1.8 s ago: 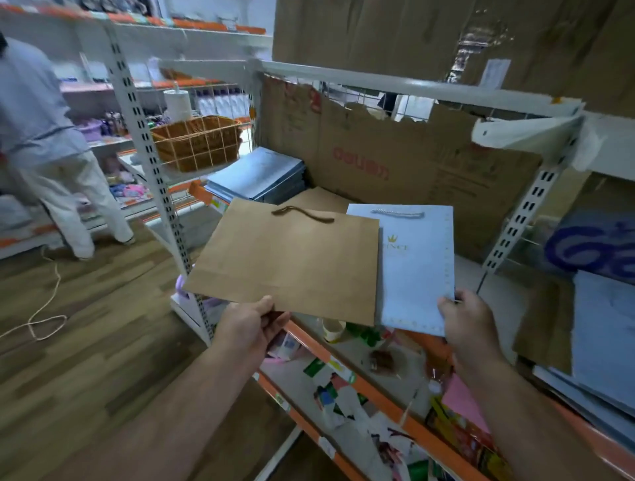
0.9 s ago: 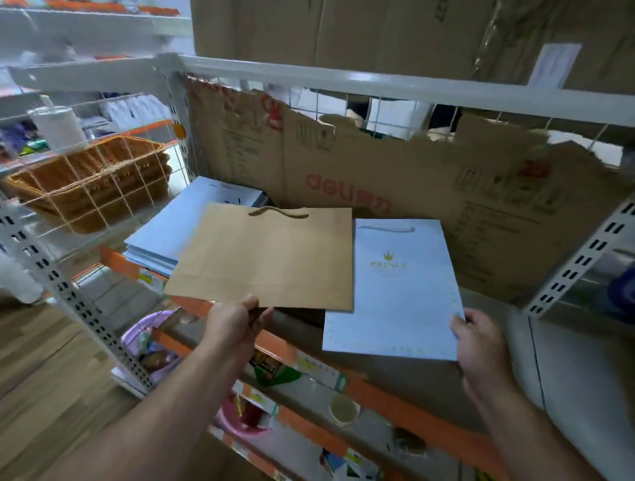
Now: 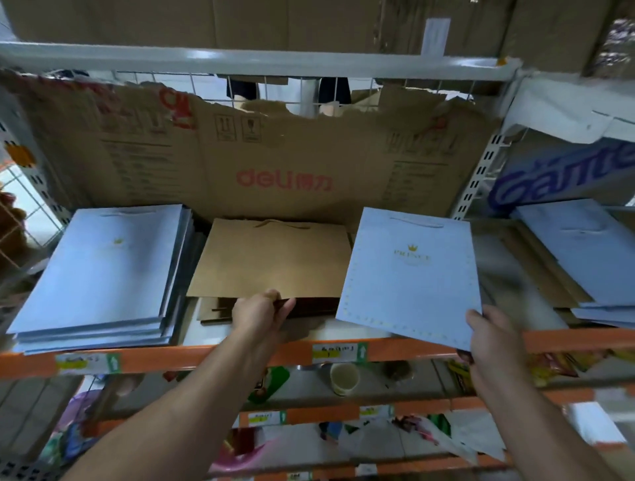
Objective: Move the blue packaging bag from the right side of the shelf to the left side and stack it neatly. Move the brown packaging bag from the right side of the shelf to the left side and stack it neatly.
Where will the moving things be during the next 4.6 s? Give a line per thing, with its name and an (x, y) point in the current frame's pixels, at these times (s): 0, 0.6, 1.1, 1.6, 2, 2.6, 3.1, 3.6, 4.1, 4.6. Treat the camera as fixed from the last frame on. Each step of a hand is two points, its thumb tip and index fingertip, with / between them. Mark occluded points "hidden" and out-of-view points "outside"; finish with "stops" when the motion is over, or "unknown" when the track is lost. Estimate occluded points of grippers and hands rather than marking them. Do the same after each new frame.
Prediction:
brown paper bag with cord handle: (275, 259) (293, 266) stops
blue Prince paper bag: (412, 276) (346, 274) (230, 261) (121, 257) (119, 263) (116, 257) stops
left hand: (279, 291)/(274, 293) (256, 293)/(262, 302) (165, 292)/(145, 268) (47, 291)/(36, 262) (51, 300)/(42, 266) (191, 316)/(191, 277) (420, 345)/(409, 299) (615, 354)/(592, 307) outside/(630, 268) outside/(607, 253)
right hand: (465, 312)/(455, 317) (402, 292)/(396, 294) (277, 276)/(270, 278) (144, 272)/(151, 279) (140, 279)/(162, 278) (216, 314)/(238, 280) (450, 340)/(458, 309) outside outside outside

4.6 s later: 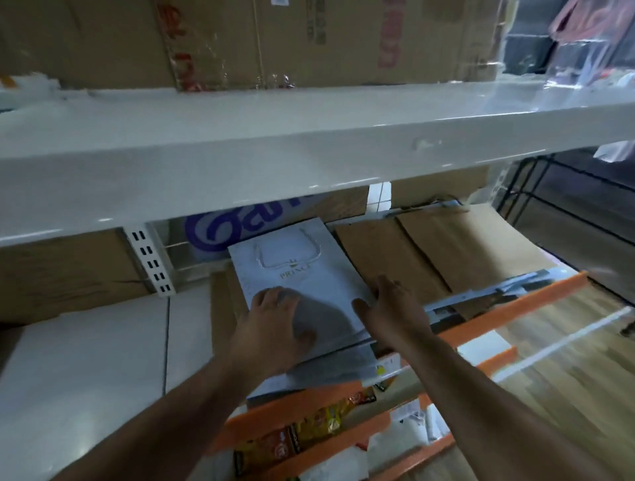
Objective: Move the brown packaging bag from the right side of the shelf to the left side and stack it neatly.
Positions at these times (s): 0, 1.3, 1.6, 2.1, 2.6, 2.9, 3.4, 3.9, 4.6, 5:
blue Prince bag with looped rope handle: (300, 286) (374, 274) (416, 264) (438, 266) (433, 268) (428, 270) (419, 266) (331, 320) outside outside
brown paper bag with flat handle: (474, 246) (474, 246) (474, 246) (474, 246) (474, 246) (478, 242) (476, 225) (393, 237) (49, 424) outside
left hand: (315, 330)/(298, 290) (347, 296)/(336, 282) (397, 286)/(386, 272) (426, 284)/(406, 271) (419, 289)/(407, 275) (415, 292)/(401, 281) (399, 299)/(394, 286) (307, 400)/(292, 384) unknown
right hand: (358, 301)/(370, 297) (477, 272)/(473, 281) (530, 272)/(530, 272) (543, 267)/(551, 264) (529, 261)/(537, 273) (539, 260)/(540, 265) (505, 248)/(493, 250) (433, 276)/(430, 262) outside outside

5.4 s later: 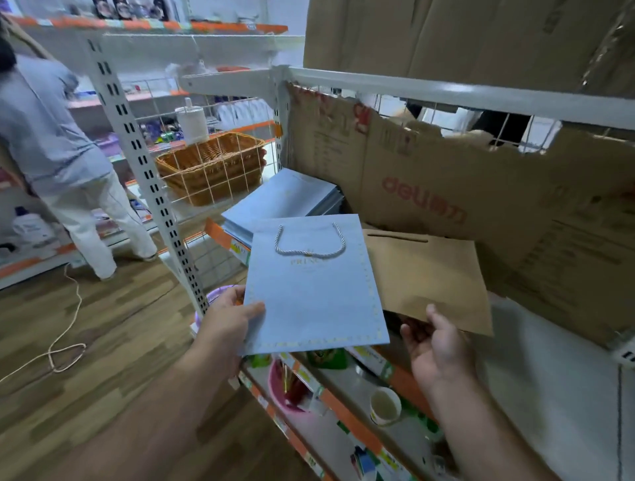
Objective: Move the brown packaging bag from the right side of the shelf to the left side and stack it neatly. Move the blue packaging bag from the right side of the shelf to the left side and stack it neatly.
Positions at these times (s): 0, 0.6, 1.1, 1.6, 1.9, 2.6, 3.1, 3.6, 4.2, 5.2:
blue Prince bag with looped rope handle: (314, 283) (289, 244) (285, 227) (284, 225) (287, 207) (287, 209) (291, 207) stops
brown paper bag with flat handle: (427, 278) (399, 265) (390, 265) stops
left hand: (262, 303)/(262, 295) (241, 246)/(241, 233) (236, 222)/(238, 213) (235, 221)/(241, 213) (243, 196)/(248, 188) (251, 233)/(274, 216) (257, 234)/(280, 213) (266, 273)/(306, 259) (364, 457)/(417, 419) outside
right hand: (423, 305)/(426, 299) (376, 281)/(384, 284) (331, 274)/(325, 293) (300, 269)/(325, 255) (298, 268)/(323, 253) (297, 266)/(322, 253) (297, 265)/(323, 251) (295, 298)/(328, 296) outside unknown

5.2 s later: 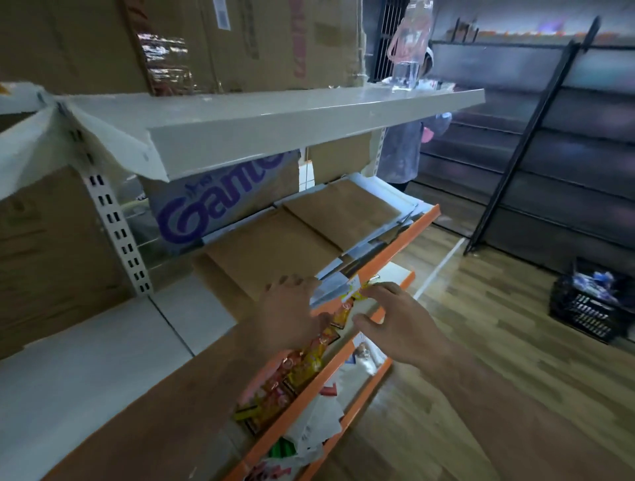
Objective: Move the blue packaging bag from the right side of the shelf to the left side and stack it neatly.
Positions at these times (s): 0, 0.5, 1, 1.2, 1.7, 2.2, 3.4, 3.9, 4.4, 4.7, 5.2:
brown paper bag with punched holes: (342, 212) (342, 212) (342, 212) (350, 212) (350, 202) (340, 205) (361, 219) (342, 252) (248, 341) (95, 480) outside
brown paper bag with folded base: (270, 253) (270, 253) (270, 253) (270, 253) (270, 253) (270, 253) (267, 254) (245, 323) outside outside outside
left hand: (335, 314)/(319, 282) (345, 258)/(332, 238) (363, 240)/(340, 222) (359, 242)/(338, 224) (361, 234)/(338, 221) (315, 254)/(281, 247) (274, 276)/(269, 267) (286, 352)/(265, 342) outside outside unknown
right hand: (357, 313)/(360, 292) (366, 250)/(366, 238) (389, 210)/(394, 210) (390, 206)/(398, 213) (370, 206)/(366, 212) (358, 218)/(356, 216) (378, 235)/(375, 233) (378, 266)/(377, 264) (308, 362)/(300, 364) outside outside

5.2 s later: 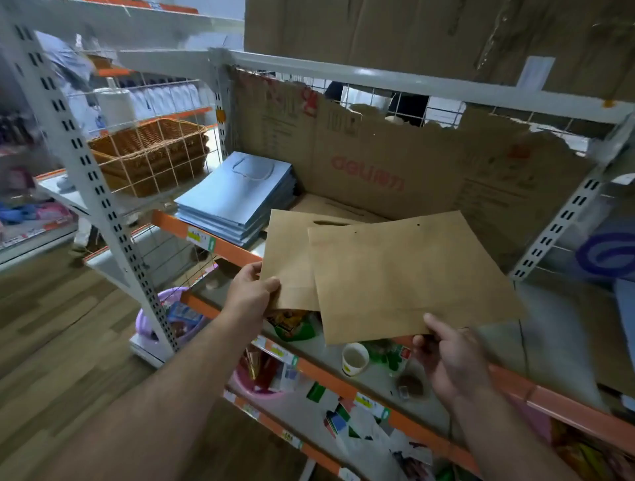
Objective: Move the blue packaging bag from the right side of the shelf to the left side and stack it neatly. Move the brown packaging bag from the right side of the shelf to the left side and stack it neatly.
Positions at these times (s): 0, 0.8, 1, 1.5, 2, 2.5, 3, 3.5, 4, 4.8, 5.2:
brown paper bag with punched holes: (407, 276) (385, 247) (388, 248) (362, 243) (349, 238) (342, 232) stops
brown paper bag with folded base: (292, 258) (310, 223) (313, 226) (313, 226) hidden hidden hidden hidden hidden hidden hidden
left hand: (277, 280)/(273, 268) (294, 219)/(290, 209) (302, 221)/(297, 209) (275, 278)/(280, 261) (273, 277)/(283, 257) (271, 276)/(279, 260) (275, 274)/(282, 258) (319, 302)/(327, 280) (517, 430)/(508, 382) outside outside
right hand: (420, 315)/(423, 312) (383, 265)/(386, 258) (376, 266)/(377, 262) (344, 257)/(343, 256) (333, 254)/(335, 259) (328, 251)/(321, 259) (329, 272)/(328, 273) (364, 331)/(385, 317) outside/(618, 467) outside outside

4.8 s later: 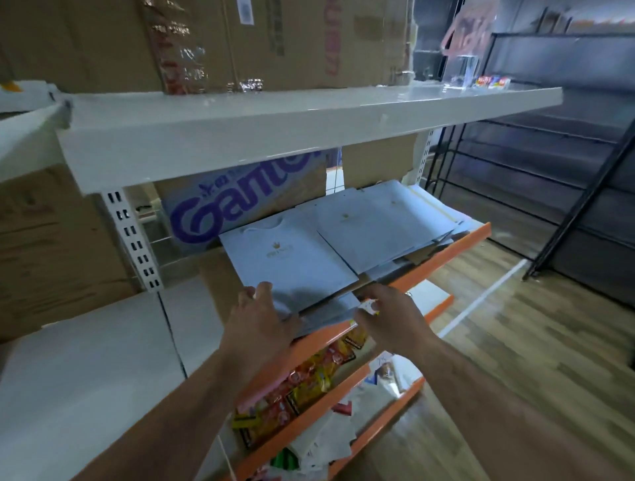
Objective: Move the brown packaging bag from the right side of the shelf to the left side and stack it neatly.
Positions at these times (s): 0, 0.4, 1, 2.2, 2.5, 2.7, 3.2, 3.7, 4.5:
blue Prince bag with short handle: (286, 263) (286, 263) (298, 259) (291, 261) (264, 297) (225, 343) outside hidden hidden
blue Prince bag with punched holes: (357, 230) (357, 230) (357, 230) (369, 219) (342, 244) (313, 266) outside outside outside
left hand: (298, 313)/(271, 289) (293, 283)/(262, 282) (297, 301)/(291, 286) (299, 318)/(285, 306) (273, 370)/(255, 361) (239, 447)/(209, 438) unknown
right hand: (355, 308)/(355, 293) (352, 279)/(355, 274) (399, 240)/(410, 230) (412, 230)/(406, 229) (389, 249)/(383, 246) (364, 272)/(365, 267) outside outside outside

